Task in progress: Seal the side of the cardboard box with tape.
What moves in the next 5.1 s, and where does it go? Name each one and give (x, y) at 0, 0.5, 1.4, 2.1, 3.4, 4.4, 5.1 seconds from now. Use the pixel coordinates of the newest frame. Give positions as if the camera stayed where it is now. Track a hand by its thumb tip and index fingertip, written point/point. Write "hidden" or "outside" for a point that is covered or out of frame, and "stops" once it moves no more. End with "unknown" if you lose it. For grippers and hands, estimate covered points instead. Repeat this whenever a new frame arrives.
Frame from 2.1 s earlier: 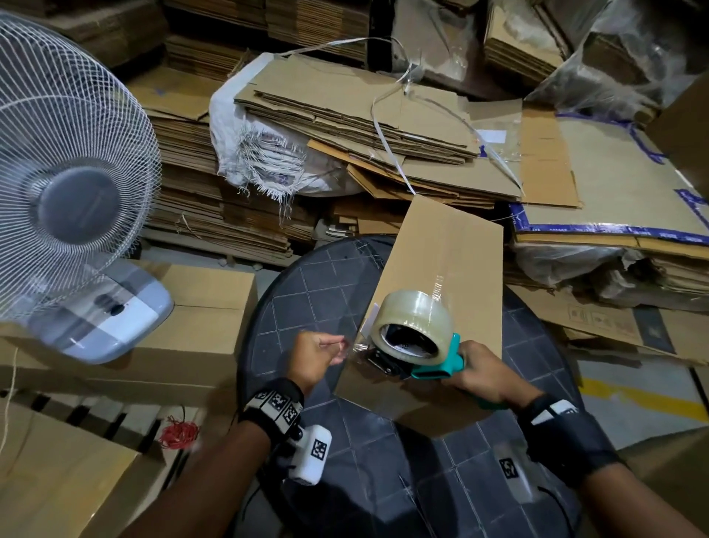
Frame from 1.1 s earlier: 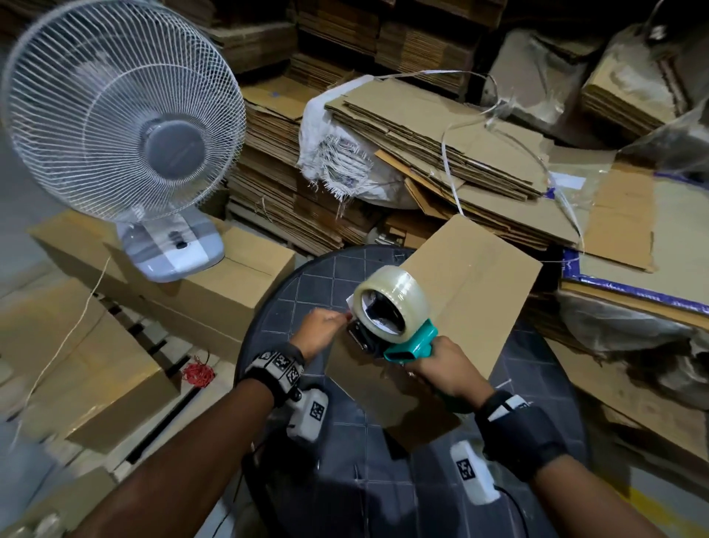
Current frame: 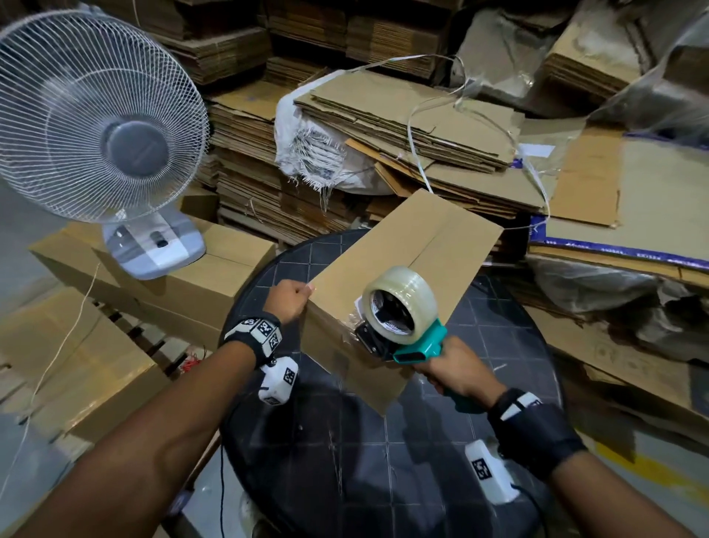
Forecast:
brown cardboard box: (399, 283) (394, 289) (400, 287) (400, 288) (423, 290) (389, 275) (386, 278)
teal tape dispenser with clear tape roll: (404, 325) (435, 349) (435, 351) (454, 373) (492, 439) (479, 419) (479, 419)
left hand: (312, 284)/(310, 303) (312, 289)/(298, 307) (348, 341)/(344, 307) (386, 364)/(390, 327) (372, 306)/(373, 298) (353, 310)/(367, 294) (339, 330)/(369, 298)
right hand: (407, 360)/(421, 369) (450, 392)/(454, 394) (450, 393)/(455, 393) (464, 409)/(476, 411) (462, 444)/(462, 462) (382, 335)/(398, 322) (370, 344)/(400, 327)

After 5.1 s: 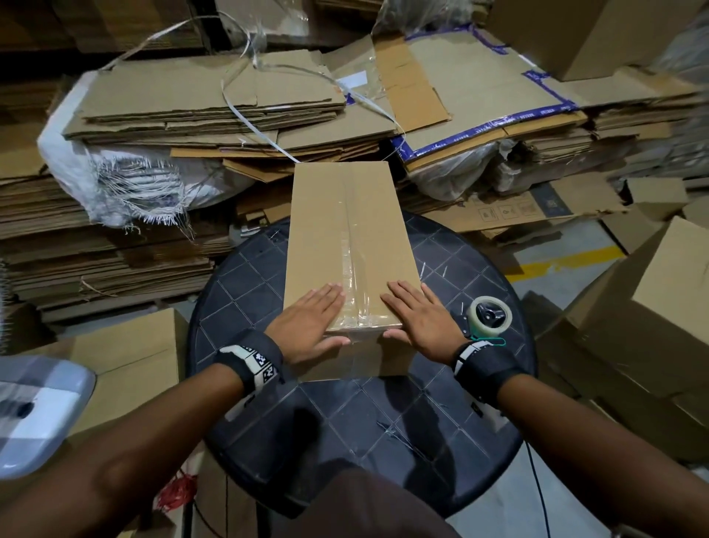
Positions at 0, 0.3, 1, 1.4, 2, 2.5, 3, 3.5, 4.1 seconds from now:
left hand: (350, 338)/(345, 291) (335, 318)/(330, 291) (282, 315)/(252, 325) (335, 322)/(287, 337) (334, 342)/(293, 336) (299, 280)/(295, 264) (314, 273)/(311, 264) (311, 277)/(315, 272) (309, 275)/(309, 265)
right hand: (381, 329)/(386, 297) (379, 326)/(383, 295) (368, 328)/(371, 295) (387, 307)/(368, 293) (381, 328)/(369, 295) (382, 304)/(375, 290) (414, 288)/(423, 279) (420, 296)/(420, 294) (412, 284)/(416, 288)

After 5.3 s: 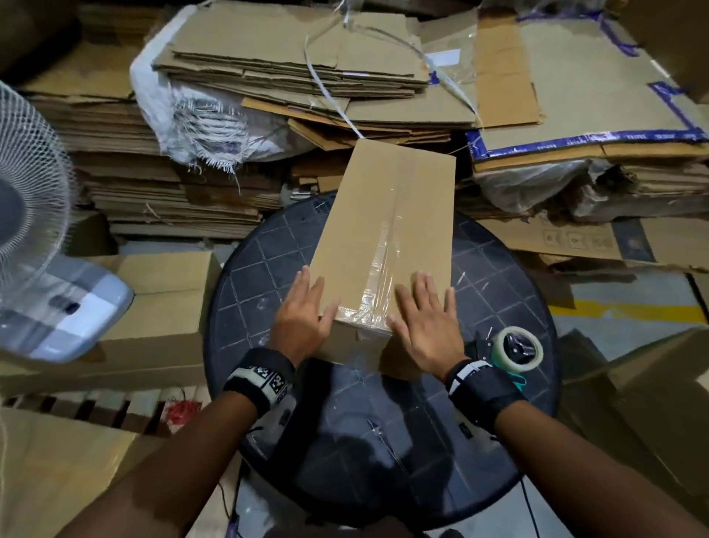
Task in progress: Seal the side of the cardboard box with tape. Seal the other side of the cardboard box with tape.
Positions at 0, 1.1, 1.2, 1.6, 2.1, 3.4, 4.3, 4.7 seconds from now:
brown cardboard box: (384, 255) (383, 256) (383, 254) (384, 256) (384, 256) (344, 260) (373, 264) (380, 264)
left hand: (334, 306)/(323, 290) (380, 335)/(353, 269) (381, 335)/(352, 268) (323, 268)/(322, 258) (301, 267)/(297, 256) (260, 230)/(277, 209) (256, 290)/(250, 294) (256, 221)/(261, 200)
right hand: (389, 311)/(398, 282) (413, 311)/(431, 288) (415, 314)/(431, 288) (432, 318)/(456, 303) (384, 305)/(421, 283) (382, 344)/(360, 293) (439, 279)/(436, 260) (368, 302)/(405, 281)

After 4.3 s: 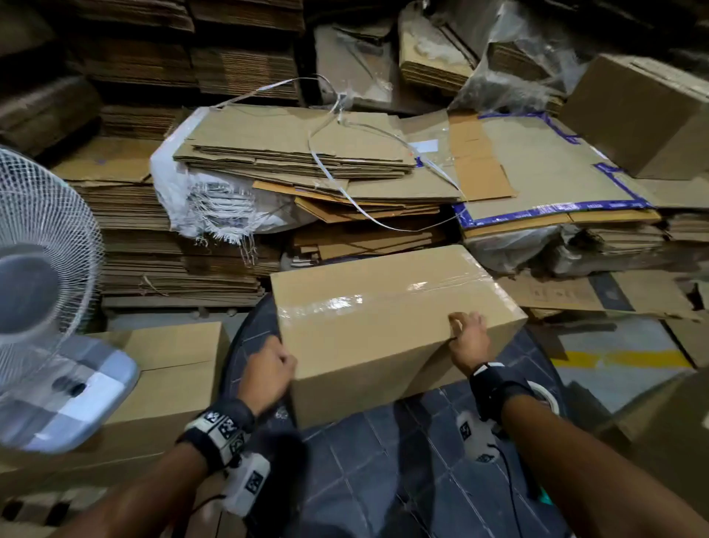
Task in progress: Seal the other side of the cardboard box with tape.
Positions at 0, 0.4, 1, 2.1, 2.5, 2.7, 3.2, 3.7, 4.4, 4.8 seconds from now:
brown cardboard box: (390, 327) (396, 326) (414, 324) (429, 306) (430, 309) (422, 317) stops
teal tape dispenser with clear tape roll: (543, 399) (543, 399) (543, 399) (542, 426) (564, 360) (554, 342) (493, 327) (445, 311) (435, 314) (430, 317)
left hand: (288, 359)/(283, 363) (285, 292)/(287, 272) (351, 349)/(347, 331) (489, 391)/(484, 344) (507, 372)/(487, 343) (487, 348)/(481, 340) (440, 314)/(453, 319) (392, 330)/(395, 315) (390, 345)/(395, 326) (381, 340)/(392, 334)
right hand: (456, 339)/(450, 320) (395, 365)/(426, 342) (492, 365)/(490, 365) (517, 442)/(514, 445) (538, 400)/(552, 404) (545, 382)/(557, 386) (485, 372)/(493, 369) (447, 360)/(453, 355) (440, 367)/(447, 363) (439, 372)/(445, 369)

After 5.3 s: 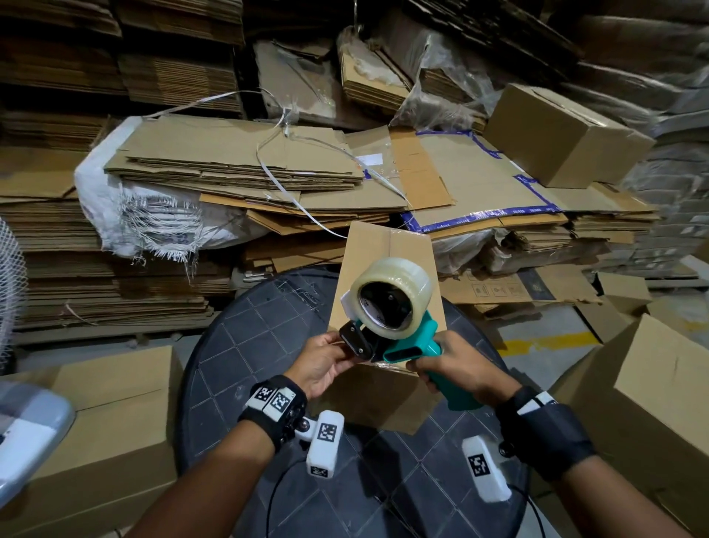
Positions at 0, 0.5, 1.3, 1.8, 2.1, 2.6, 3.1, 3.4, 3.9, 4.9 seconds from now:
brown cardboard box: (385, 326) (385, 326) (385, 326) (385, 326) (394, 316) (394, 319) (388, 320) (398, 317) stops
teal tape dispenser with clear tape roll: (394, 318) (398, 335) (366, 341) (377, 338) (383, 337) (406, 343) (495, 350) (495, 351) (517, 356) (510, 407)
left hand: (353, 353)/(357, 337) (320, 340)/(321, 339) (309, 356)/(314, 350) (286, 362)/(289, 348) (326, 349)/(325, 375) (328, 358)/(338, 364) (329, 348)/(336, 364) (377, 378)/(373, 346) (401, 372)/(386, 351) (388, 382)/(388, 349)
right hand: (410, 368)/(412, 364) (420, 378)/(419, 373) (395, 369)/(399, 364) (398, 365)/(406, 359) (399, 365)/(405, 359) (407, 367)/(415, 359) (498, 376)/(507, 376) (492, 377)/(504, 375) (521, 385)/(520, 379) (482, 426)/(489, 437)

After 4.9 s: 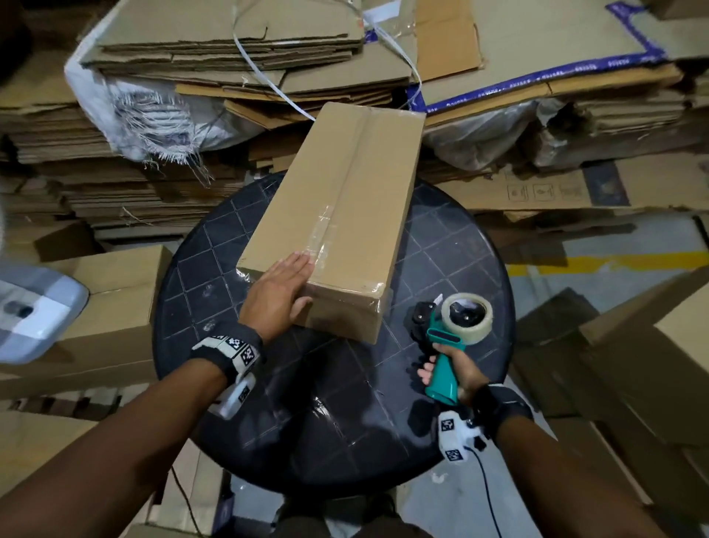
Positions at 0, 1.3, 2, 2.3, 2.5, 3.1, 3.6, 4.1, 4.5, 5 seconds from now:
teal tape dispenser with clear tape roll: (454, 335) (403, 328) stops
left hand: (307, 295)/(310, 259) (301, 256)/(310, 221) (298, 255)/(312, 222) (297, 255)/(312, 222) (298, 256)/(312, 221) (292, 257)/(296, 213) (295, 284)/(306, 235) (267, 236)/(265, 216) (247, 251)/(258, 254) (268, 266)/(268, 273)
right hand: (429, 349)/(434, 361) (338, 260)/(383, 244) (376, 273)/(424, 262) (368, 275)/(420, 267) (372, 273)/(422, 269) (350, 271)/(389, 258) (321, 284)/(339, 258) (323, 284)/(352, 251) (325, 280)/(344, 256) (326, 280)/(342, 254)

